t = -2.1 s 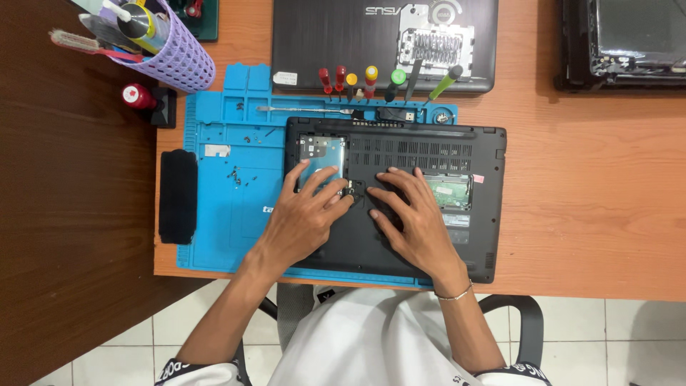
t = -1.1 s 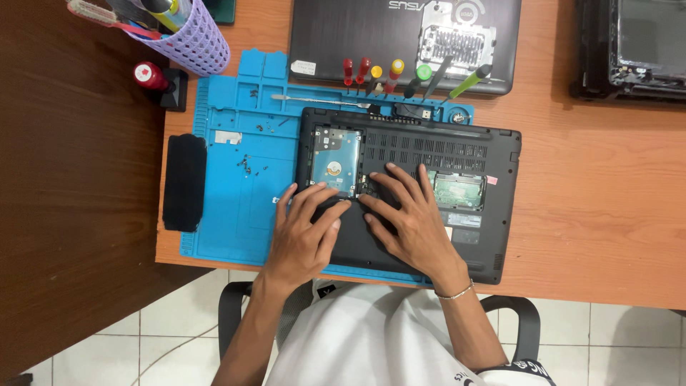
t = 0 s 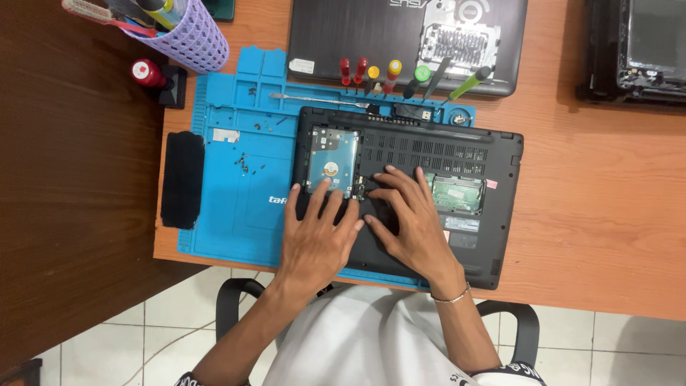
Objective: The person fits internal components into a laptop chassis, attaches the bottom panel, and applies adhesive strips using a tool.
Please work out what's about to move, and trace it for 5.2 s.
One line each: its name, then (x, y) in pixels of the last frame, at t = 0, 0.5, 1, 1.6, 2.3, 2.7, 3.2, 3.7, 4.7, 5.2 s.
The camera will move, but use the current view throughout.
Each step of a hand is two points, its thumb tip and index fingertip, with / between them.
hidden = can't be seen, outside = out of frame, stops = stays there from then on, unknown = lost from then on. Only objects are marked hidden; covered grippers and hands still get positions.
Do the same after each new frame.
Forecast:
left hand: (359, 225)/(353, 203) (348, 229)/(344, 204) (357, 227)/(352, 204) (364, 231)/(358, 195) (346, 224)/(343, 203) (346, 223)/(343, 202) (348, 224)/(349, 201) (357, 219)/(359, 195) (369, 216)/(363, 185) (370, 214)/(361, 181)
right hand: (368, 219)/(372, 196) (367, 221)/(372, 199) (370, 221)/(373, 200) (371, 218)/(369, 193) (370, 219)/(359, 198) (370, 220)/(359, 197) (372, 219)/(362, 197) (386, 208)/(381, 199) (382, 202)/(375, 186) (382, 205)/(374, 188)

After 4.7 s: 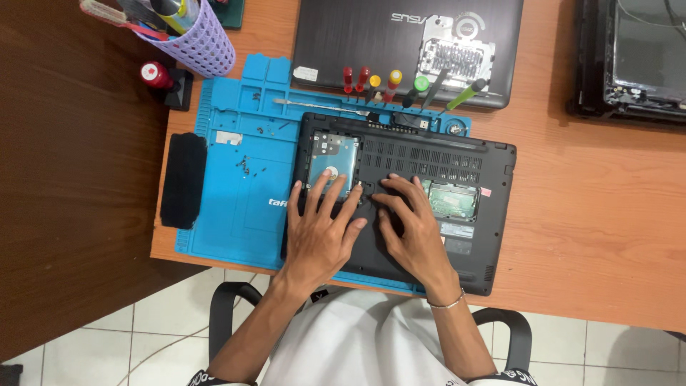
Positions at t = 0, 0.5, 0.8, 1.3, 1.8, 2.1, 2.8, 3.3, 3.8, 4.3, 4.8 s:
left hand: (364, 221)/(359, 191) (365, 219)/(358, 188) (358, 220)/(357, 190) (332, 225)/(323, 190) (343, 235)/(332, 199) (331, 232)/(316, 197) (335, 246)/(324, 207) (355, 224)/(337, 181) (365, 211)/(344, 165) (367, 198)/(352, 150) (356, 182)/(336, 136)
right hand: (377, 207)/(370, 191) (377, 210)/(370, 193) (379, 214)/(373, 198) (367, 220)/(355, 195) (364, 218)/(351, 188) (363, 224)/(340, 190) (364, 226)/(340, 195) (367, 219)/(363, 188) (372, 213)/(370, 182) stops

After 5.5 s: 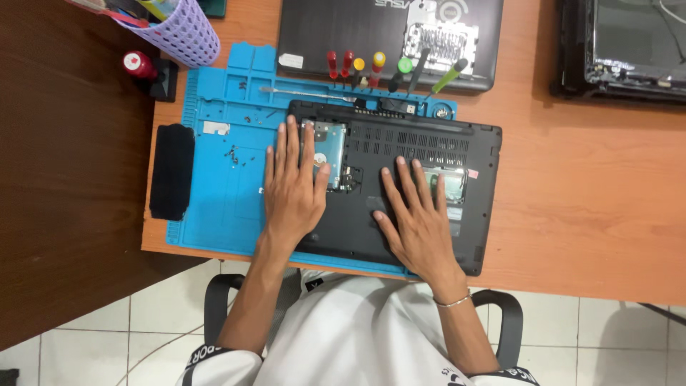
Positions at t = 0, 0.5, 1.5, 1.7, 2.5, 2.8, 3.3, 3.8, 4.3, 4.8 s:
left hand: (326, 166)/(308, 125) (372, 222)/(354, 178) (398, 265)/(384, 213) (428, 276)/(413, 218) (445, 280)/(449, 224) (451, 282)/(455, 231) (346, 246)/(332, 207) (296, 201)/(285, 168) (295, 181)/(286, 147) (299, 181)/(291, 146)
right hand: (376, 213)/(386, 169) (427, 234)/(445, 196) (471, 245)/(489, 210) (494, 244)/(500, 207) (548, 255)/(508, 213) (516, 247)/(501, 210) (459, 233)/(500, 198) (476, 216)/(507, 180) (485, 204)/(509, 168) (486, 202)/(509, 166)

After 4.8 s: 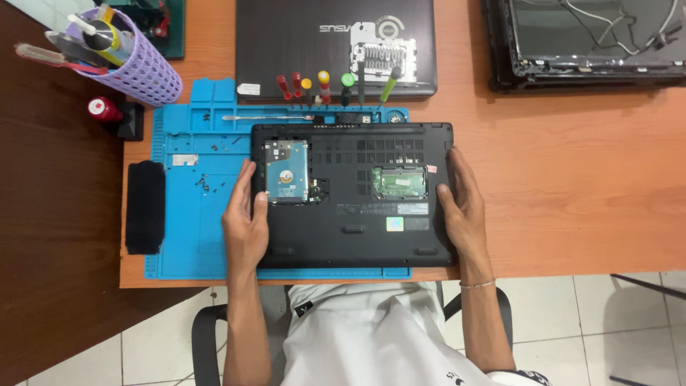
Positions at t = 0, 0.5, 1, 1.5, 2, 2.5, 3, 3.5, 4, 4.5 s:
pink toothbrush: (66, 62) (66, 62) (66, 62) (66, 62) (73, 73) (5, 90) (231, 168) (242, 170) (248, 161) (251, 156)
left hand: (263, 195)/(252, 165) (237, 190)/(241, 193) (178, 183)/(184, 196) (107, 115)/(85, 101) (93, 80)/(84, 81) (57, 103)/(37, 101) (258, 165)/(266, 143) (264, 176)/(268, 148) (258, 169)/(257, 168) (256, 166)/(257, 163)
right hand: (440, 188)/(453, 152) (419, 168)/(420, 160) (272, 156)/(264, 132) (238, 142)/(226, 105) (243, 139)/(233, 113) (275, 142)/(264, 122) (319, 171)/(313, 135) stops

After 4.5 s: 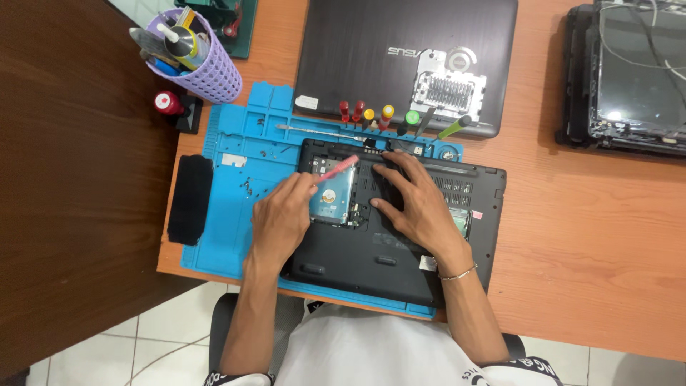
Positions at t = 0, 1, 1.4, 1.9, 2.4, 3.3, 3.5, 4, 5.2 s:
pink toothbrush: (313, 183) (311, 180) (317, 183) (319, 190) (310, 219) (320, 227) (318, 232) (317, 235) (318, 229)
left hand: (311, 187)/(313, 184) (310, 186)/(311, 184) (316, 187)/(317, 185) (320, 194)/(317, 194) (312, 222)/(308, 222) (316, 229)/(317, 225) (316, 231)/(317, 227) stops

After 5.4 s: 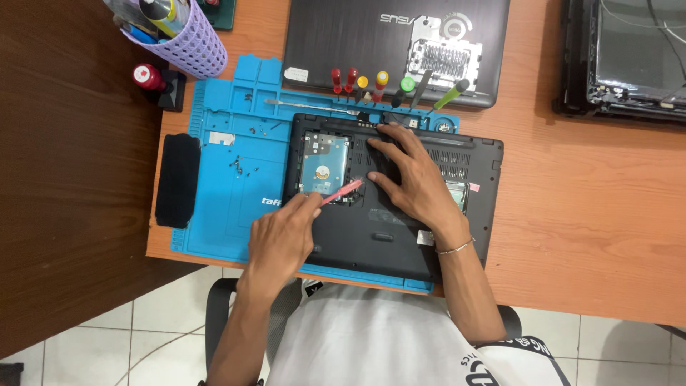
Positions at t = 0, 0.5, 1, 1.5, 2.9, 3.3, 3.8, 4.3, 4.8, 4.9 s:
pink toothbrush: (317, 205) (315, 206) (324, 208) (321, 214) (324, 215) (330, 216) (324, 212) (314, 229) (298, 231) (309, 228)
left hand: (313, 210)/(314, 208) (311, 210)/(313, 205) (317, 209)/(317, 208) (317, 223)/(319, 217) (320, 227)/(318, 222) (327, 231)/(325, 226) (318, 237)/(315, 217) (313, 245)/(312, 237) (301, 243)/(300, 235) (299, 238)/(300, 229)
right hand: (370, 178)/(370, 140) (371, 177)/(370, 140) (371, 176)/(370, 140) (370, 176)/(369, 139) (368, 174)/(366, 138) (367, 174)/(365, 138) (368, 174)/(365, 138) (366, 175)/(360, 141) (351, 201)/(340, 171) (351, 200)/(340, 170)

